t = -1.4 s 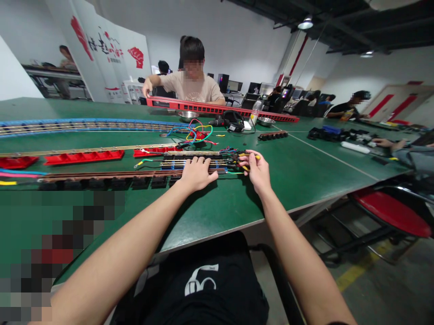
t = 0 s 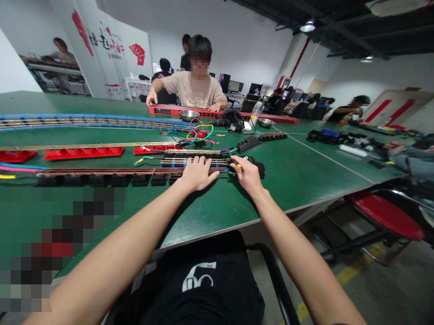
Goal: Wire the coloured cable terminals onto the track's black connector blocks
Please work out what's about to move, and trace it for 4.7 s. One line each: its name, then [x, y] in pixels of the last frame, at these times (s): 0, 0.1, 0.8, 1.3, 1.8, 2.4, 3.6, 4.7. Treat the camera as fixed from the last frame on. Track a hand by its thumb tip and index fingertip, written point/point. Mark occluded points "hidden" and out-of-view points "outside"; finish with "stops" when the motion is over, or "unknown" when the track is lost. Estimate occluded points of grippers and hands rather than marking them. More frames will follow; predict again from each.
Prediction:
yellow-handled pliers: [236, 165] [235, 166] [234, 166] [235, 166] [241, 162] [246, 164] [246, 151] [235, 160]
left hand: [219, 172]/[211, 161] [220, 172]/[211, 161] [220, 167]/[210, 158] [204, 159]/[195, 152] stops
right hand: [232, 165]/[228, 158] [231, 166]/[226, 160] [228, 167]/[225, 160] [231, 166]/[226, 159] [242, 158]/[236, 154] [264, 154]/[253, 154] [250, 141]/[245, 144] [230, 158]/[226, 154]

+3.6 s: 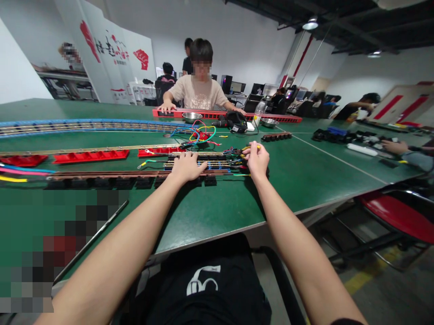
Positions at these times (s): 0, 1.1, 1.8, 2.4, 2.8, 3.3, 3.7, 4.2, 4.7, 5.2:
yellow-handled pliers: [250, 152] [238, 162] [234, 168] [237, 161] [246, 158] [247, 161] [248, 160] [245, 158] [262, 183] [261, 185]
right hand: [253, 142]/[248, 145] [233, 160]/[229, 155] [229, 172]/[224, 169] [234, 159]/[230, 157] [247, 151]/[242, 152] [256, 154]/[252, 153] [259, 153]/[253, 153] [245, 151]/[243, 151] [269, 181]/[266, 175] [270, 181]/[265, 178]

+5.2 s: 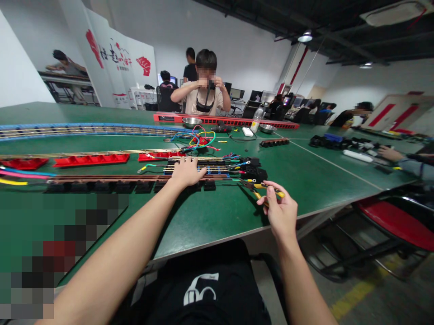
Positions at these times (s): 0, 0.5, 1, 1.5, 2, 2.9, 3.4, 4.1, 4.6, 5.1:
yellow-handled pliers: [260, 190] [250, 193] [246, 195] [244, 192] [246, 196] [254, 191] [250, 185] [252, 187] [240, 193] [237, 191]
left hand: [206, 168]/[198, 161] [207, 168]/[200, 159] [226, 181]/[225, 179] [222, 179]/[223, 180] [224, 179]/[225, 181] [225, 179]/[225, 181] [226, 179]/[224, 180] [226, 179]/[226, 181] [226, 179]/[226, 180] [226, 180]/[217, 169]
right hand: [269, 186]/[264, 183] [258, 192]/[249, 187] [244, 203]/[237, 196] [241, 207]/[235, 204] [240, 204]/[238, 198] [260, 190]/[256, 184] [256, 182]/[252, 178] [255, 189]/[250, 180] [238, 199]/[234, 187] [234, 206]/[226, 193]

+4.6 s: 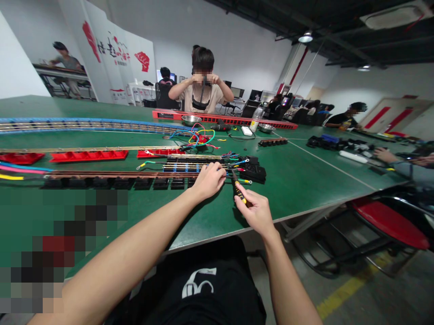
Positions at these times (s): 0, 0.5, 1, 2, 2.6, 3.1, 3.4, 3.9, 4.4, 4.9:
yellow-handled pliers: [239, 190] [236, 189] [236, 190] [249, 187] [247, 182] stops
left hand: [225, 178]/[225, 178] [225, 178]/[216, 167] stops
right hand: [237, 197]/[233, 185] [233, 203]/[225, 191] [234, 199]/[229, 189] [257, 180]/[252, 179] [246, 184]/[243, 174] [252, 182]/[247, 172] [246, 185]/[244, 172] [246, 187]/[243, 175] [251, 184]/[245, 174] [249, 184]/[245, 174]

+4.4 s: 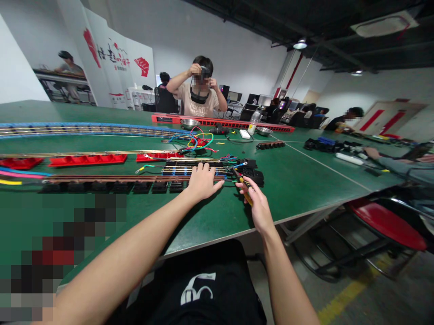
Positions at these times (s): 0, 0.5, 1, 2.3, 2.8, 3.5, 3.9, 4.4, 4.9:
yellow-handled pliers: [244, 186] [243, 186] [243, 185] [238, 189] [242, 186] [245, 187] [246, 187] [247, 186] [252, 182]
right hand: [249, 187]/[243, 177] [247, 186]/[243, 176] [240, 193]/[240, 183] [236, 194]/[231, 185] [244, 190]/[238, 180] [257, 182]/[250, 180] [261, 181]/[252, 180] [252, 184]/[250, 179] [250, 183]/[256, 175]

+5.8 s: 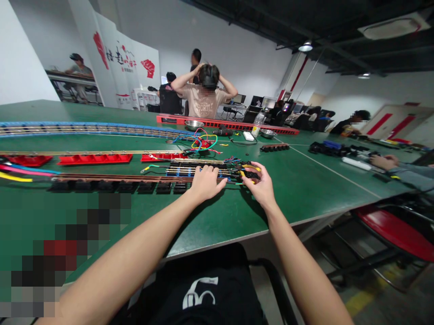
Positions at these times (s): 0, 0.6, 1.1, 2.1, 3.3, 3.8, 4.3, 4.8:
yellow-handled pliers: [248, 172] [246, 175] [237, 179] [233, 182] [242, 179] [244, 176] [246, 177] [247, 174]
left hand: [228, 178]/[218, 174] [211, 167]/[199, 164] stops
right hand: [242, 177]/[250, 163] [245, 180]/[244, 165] [246, 186]/[231, 174] [238, 188]/[226, 177] [248, 175]/[243, 171] [255, 169]/[253, 171] [253, 169]/[253, 171] [249, 168]/[247, 166]

